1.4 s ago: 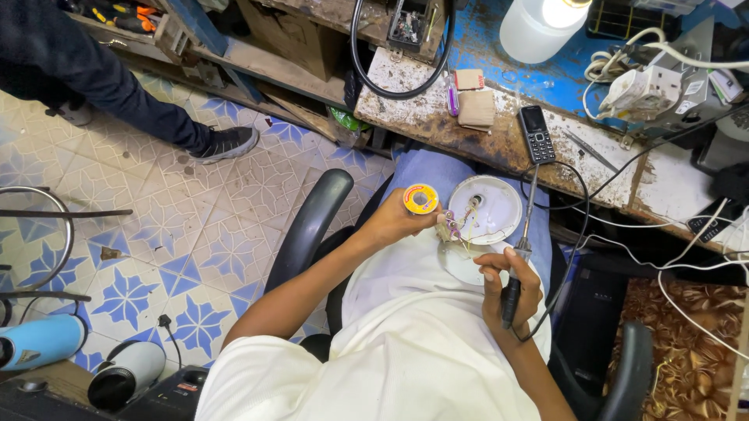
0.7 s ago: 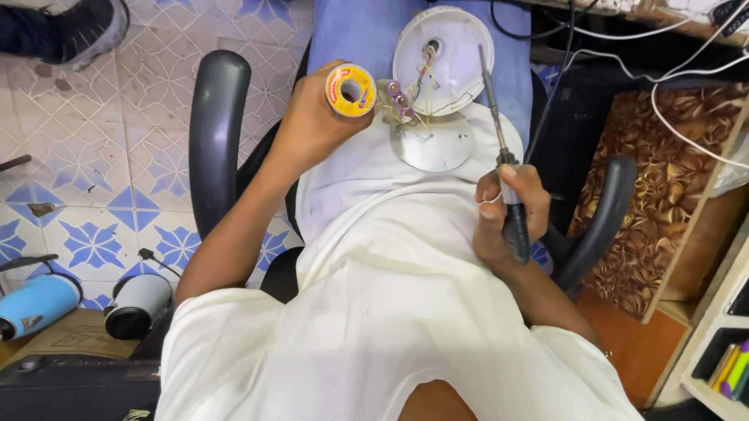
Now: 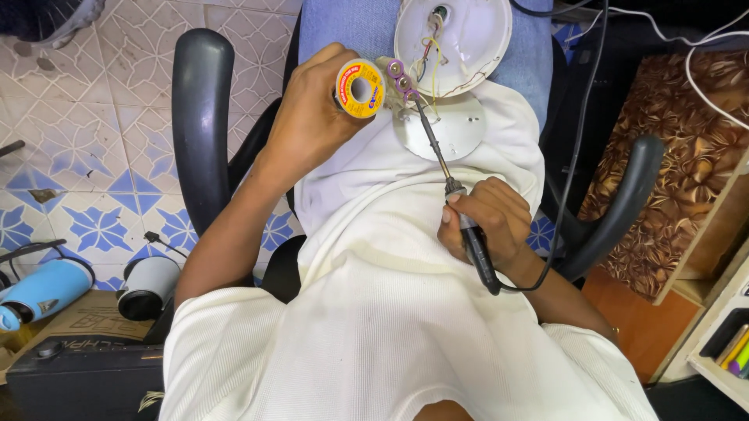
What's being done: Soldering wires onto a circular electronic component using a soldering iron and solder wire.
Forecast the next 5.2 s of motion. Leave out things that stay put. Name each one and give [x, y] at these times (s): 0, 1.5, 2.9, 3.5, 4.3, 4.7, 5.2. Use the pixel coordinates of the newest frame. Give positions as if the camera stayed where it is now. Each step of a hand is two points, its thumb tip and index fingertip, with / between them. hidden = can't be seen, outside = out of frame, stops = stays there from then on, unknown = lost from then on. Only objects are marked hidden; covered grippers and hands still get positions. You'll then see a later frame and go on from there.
soldering iron with black handle: [460, 206] [451, 199] [444, 201] [445, 198] [450, 193] stops
right hand: [448, 205]/[457, 201] [440, 199]/[446, 194] [431, 198]/[428, 193] [429, 198]/[433, 193] [439, 196]/[444, 191] stops

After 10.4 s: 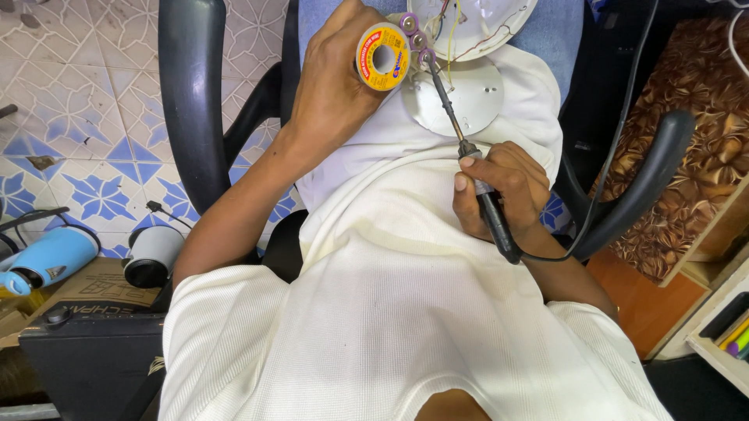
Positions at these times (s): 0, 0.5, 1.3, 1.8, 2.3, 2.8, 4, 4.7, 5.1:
left hand: [387, 66]/[393, 50] [387, 66]/[393, 50] [384, 67]/[390, 51] [384, 59]/[386, 49] [388, 59]/[390, 49] [392, 58]/[395, 46] stops
right hand: [461, 175]/[471, 165] [465, 173]/[474, 163] [470, 174]/[481, 163] [465, 164]/[479, 150] [458, 162]/[470, 150] [457, 164]/[466, 153] [457, 162]/[466, 151] [455, 163]/[460, 155] [454, 165]/[457, 156]

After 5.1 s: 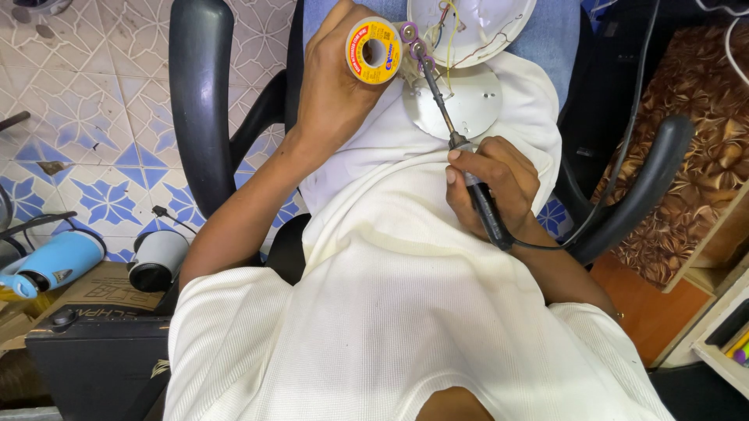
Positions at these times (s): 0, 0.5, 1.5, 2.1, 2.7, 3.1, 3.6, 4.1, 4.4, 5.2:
solder wire spool with yellow label: [373, 51] [366, 45] [344, 27] stops
soldering iron with black handle: [466, 159] [464, 156] [474, 156] [472, 154] [476, 155] [474, 152] [469, 155] [470, 154] [472, 152] [507, 131]
left hand: [394, 56]/[385, 54] [406, 38]/[383, 42] [400, 30]/[397, 27] [399, 29]/[394, 29] [400, 28]/[393, 33] [398, 29]/[393, 32] [398, 30]/[386, 43] stops
right hand: [454, 165]/[456, 156] [452, 163]/[458, 157] [461, 167]/[468, 155] [459, 164]/[465, 153] [464, 164]/[471, 151] [460, 162]/[468, 149] [456, 164]/[462, 153] [457, 164]/[463, 151] [458, 164]/[463, 152] [505, 135]/[507, 122]

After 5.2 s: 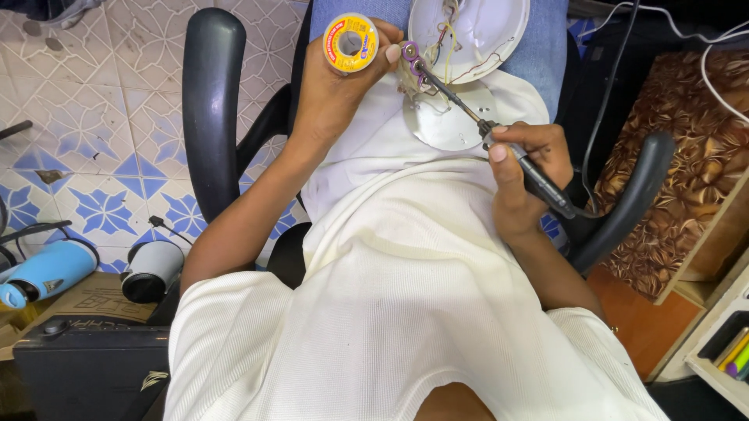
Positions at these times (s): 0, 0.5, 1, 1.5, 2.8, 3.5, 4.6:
solder wire spool with yellow label: [350, 43] [349, 43] [350, 44] [352, 46] [354, 47] [354, 46] [366, 33]
soldering iron with black handle: [503, 143] [496, 144] [492, 146] [489, 148] [464, 163] [460, 162] [462, 169]
left hand: [402, 48]/[390, 59] [400, 50]/[388, 58] [401, 51]/[389, 61] [401, 52]/[391, 62] [403, 53]/[390, 63] [402, 53]/[390, 61] [407, 55]/[399, 32]
right hand: [501, 146]/[503, 134] [497, 148]/[500, 137] [491, 151]/[495, 142] [488, 153]/[491, 145] [453, 171]/[454, 159] [448, 172]/[448, 161] [453, 168]/[446, 165]

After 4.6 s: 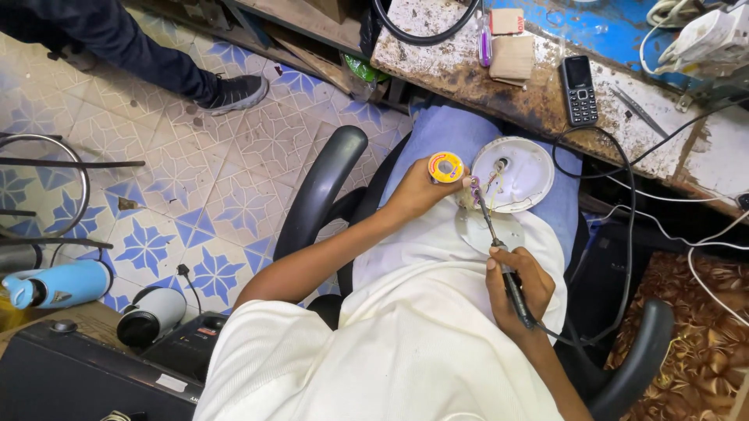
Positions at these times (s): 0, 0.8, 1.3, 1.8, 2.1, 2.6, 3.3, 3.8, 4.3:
soldering iron with black handle: [502, 260] [505, 257] [509, 256] [510, 254] [508, 254] [522, 257] [523, 247] [523, 248] [514, 264]
right hand: [495, 258]/[491, 255] [496, 256]/[492, 251] [500, 255]/[495, 247] [501, 256]/[496, 248] [499, 256]/[499, 249] [514, 261]/[517, 254] [520, 249]/[523, 243] [519, 250]/[523, 244] [508, 265]/[512, 259]

